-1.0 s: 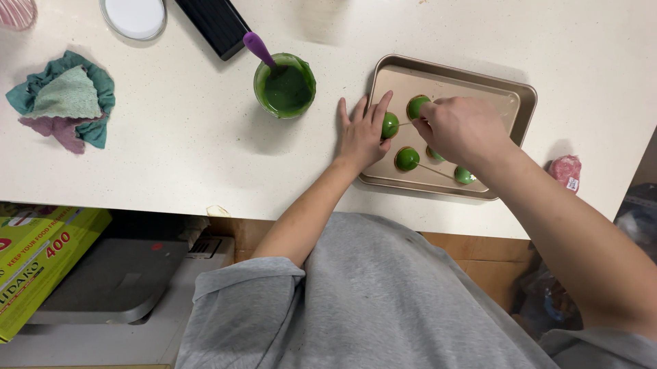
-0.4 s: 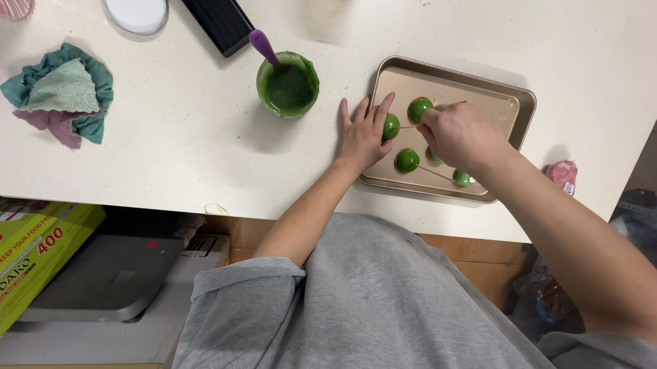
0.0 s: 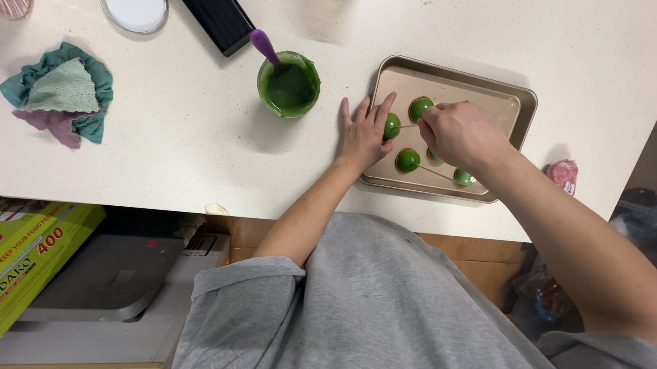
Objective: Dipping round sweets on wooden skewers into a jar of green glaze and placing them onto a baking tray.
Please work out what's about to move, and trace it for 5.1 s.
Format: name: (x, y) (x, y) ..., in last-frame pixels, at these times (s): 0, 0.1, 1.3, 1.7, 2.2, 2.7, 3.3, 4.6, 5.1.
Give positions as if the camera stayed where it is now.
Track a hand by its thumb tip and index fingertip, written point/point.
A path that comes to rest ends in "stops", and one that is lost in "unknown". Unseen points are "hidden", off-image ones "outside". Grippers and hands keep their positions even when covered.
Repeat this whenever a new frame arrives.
right hand: (421, 124)/(435, 130) (420, 122)/(436, 129) (420, 129)/(432, 127) (424, 134)/(443, 134) (421, 131)/(440, 131) (424, 130)/(440, 132) (421, 127)/(442, 132) (429, 129)/(448, 136) (437, 131)/(458, 140)

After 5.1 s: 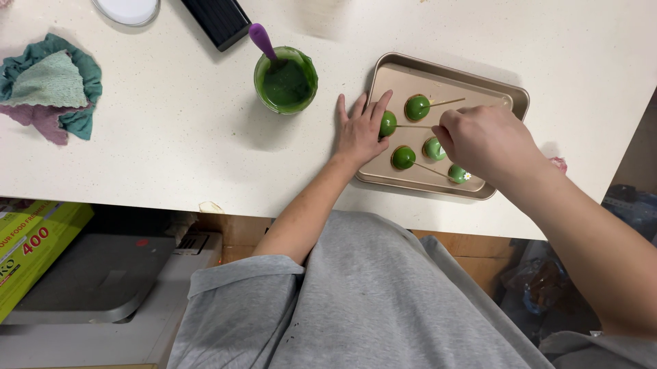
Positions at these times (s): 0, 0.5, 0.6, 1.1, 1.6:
wooden skewer with green-stained tip: (416, 127) (599, 94) (579, 103) (493, 104) (493, 104)
right hand: (435, 128)/(456, 137) (635, 126)/(633, 125) (609, 130)/(607, 128) (519, 113)/(529, 102) (458, 185)/(460, 159)

